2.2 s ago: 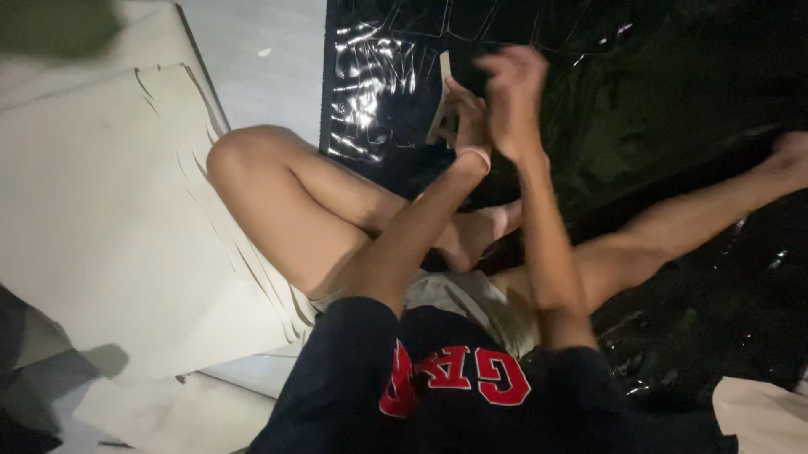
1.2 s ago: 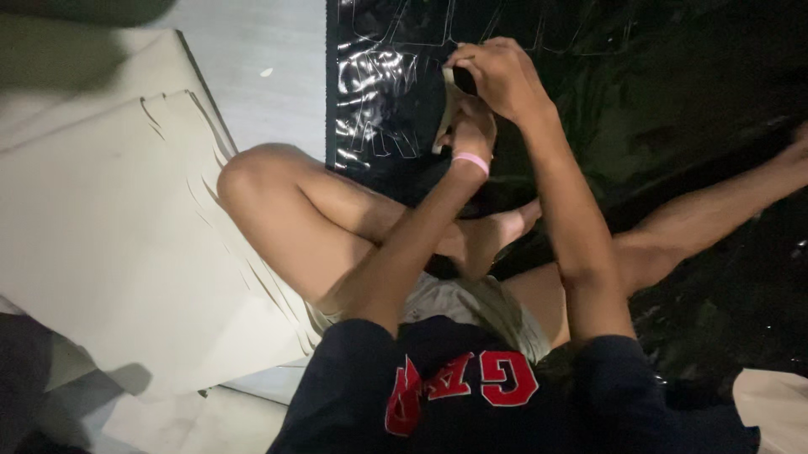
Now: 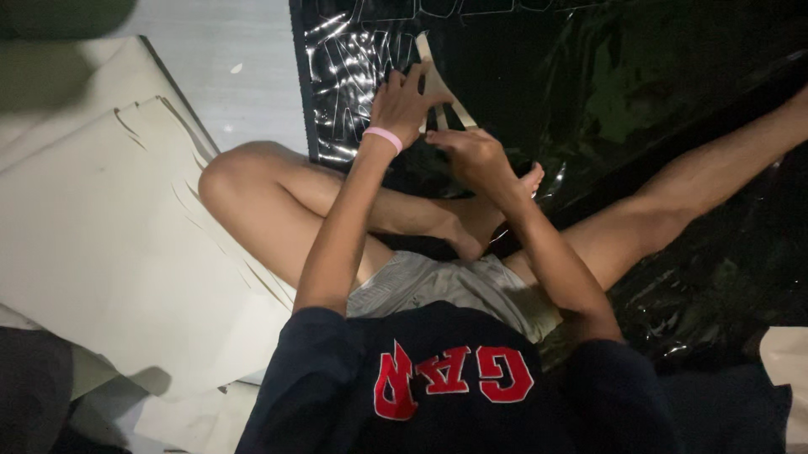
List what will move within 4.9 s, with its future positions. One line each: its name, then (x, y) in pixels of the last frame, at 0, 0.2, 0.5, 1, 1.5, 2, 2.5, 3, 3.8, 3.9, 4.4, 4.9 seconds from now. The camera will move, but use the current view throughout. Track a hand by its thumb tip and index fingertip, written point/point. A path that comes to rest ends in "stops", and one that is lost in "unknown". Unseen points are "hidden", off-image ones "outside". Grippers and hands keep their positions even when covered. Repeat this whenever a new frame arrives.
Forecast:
cream three-pronged template: (436, 86) (434, 86) (432, 85) (433, 85) (433, 87) (433, 84) (435, 86) (419, 92) (502, 84) (484, 82) stops
left hand: (415, 124)/(446, 99) (414, 126)/(440, 89) (415, 118)/(437, 81) (412, 120)/(432, 81) (413, 125)/(436, 114) (413, 123)/(435, 116) (410, 122)/(448, 97) (410, 118)/(422, 75) (475, 115)/(459, 85) (476, 114)/(457, 75) (484, 117)/(456, 67) (485, 122)/(457, 71)
right hand: (452, 148)/(436, 142) (457, 153)/(438, 142) (457, 148)/(438, 140) (458, 127)/(443, 119) (463, 146)/(455, 139) (467, 133)/(458, 127) (489, 141)/(483, 135) (543, 141)/(528, 136) (510, 129)/(522, 78) (495, 129)/(508, 74) (492, 126)/(498, 73) (493, 125)/(498, 71)

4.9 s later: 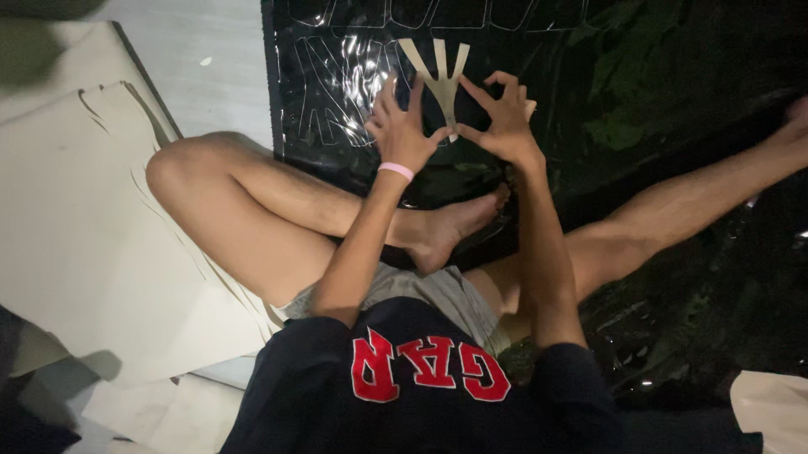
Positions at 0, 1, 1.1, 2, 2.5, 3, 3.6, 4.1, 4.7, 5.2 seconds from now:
cream three-pronged template: (444, 91) (449, 91) (446, 91) (435, 85) (442, 88) (441, 93) (440, 88) (443, 88) (446, 90) (405, 100)
left hand: (448, 132)/(420, 79) (457, 127)/(463, 104) (455, 126)/(461, 105) (443, 122)/(443, 80) (442, 127)/(439, 82) (446, 132)/(439, 75) (446, 129)/(452, 64) (448, 126)/(452, 63) (451, 129)/(461, 66) (425, 71)/(401, 76)
right hand: (456, 136)/(462, 83) (447, 115)/(441, 114) (442, 106)/(435, 94) (447, 57)/(429, 51) (454, 33)/(441, 33) (473, 85)/(451, 74) (495, 49)/(484, 42) (488, 164)/(469, 140) (484, 138)/(471, 116) (693, 328)/(684, 320)

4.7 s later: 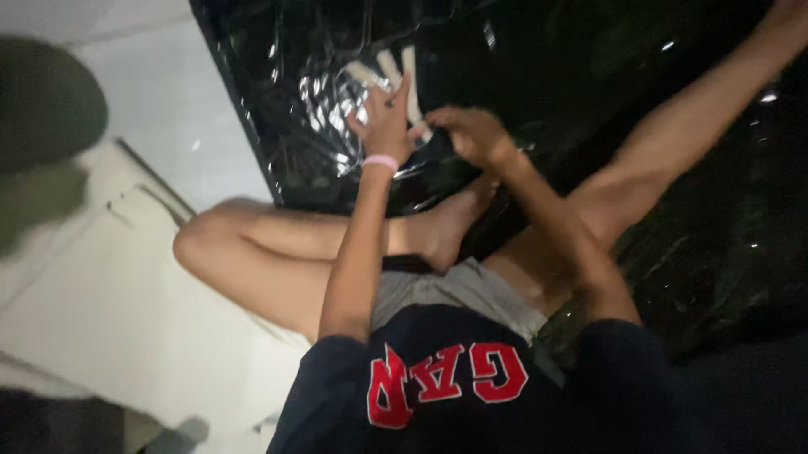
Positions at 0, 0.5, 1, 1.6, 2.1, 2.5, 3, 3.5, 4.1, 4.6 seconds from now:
cream three-pronged template: (403, 97) (371, 118) (467, 78) (489, 86) (490, 81) (483, 69) (464, 71) (459, 76) (450, 89) (446, 89)
left hand: (420, 130)/(408, 71) (379, 87)/(360, 99) (468, 113)/(445, 87) (521, 135)/(496, 98) (523, 128)/(499, 92) (521, 114)/(493, 83) (505, 129)/(480, 91) (420, 113)/(407, 88) (444, 131)/(436, 78) (438, 131)/(431, 86)
right hand: (452, 128)/(431, 113) (733, 249)/(721, 243) (583, 323)/(593, 316) outside outside outside (705, 201)/(713, 205) (481, 105)/(475, 63) (474, 113)/(461, 82) (472, 114)/(459, 81)

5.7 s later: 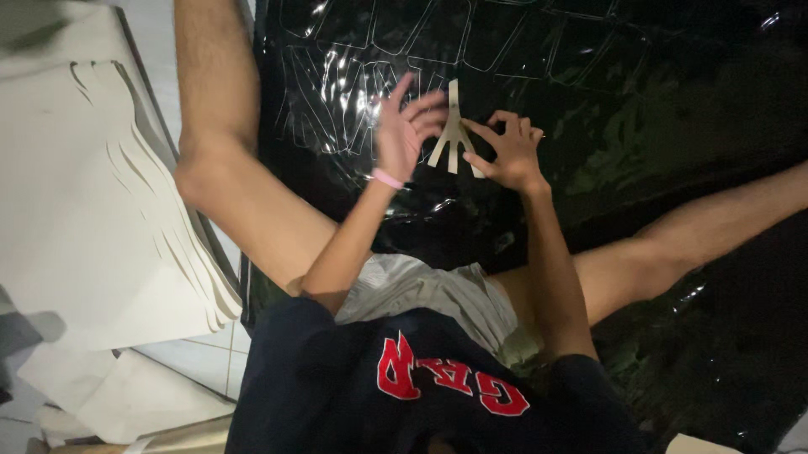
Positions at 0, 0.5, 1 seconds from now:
left hand: (385, 103)/(421, 78) (337, 91)/(411, 62) (436, 139)/(430, 89)

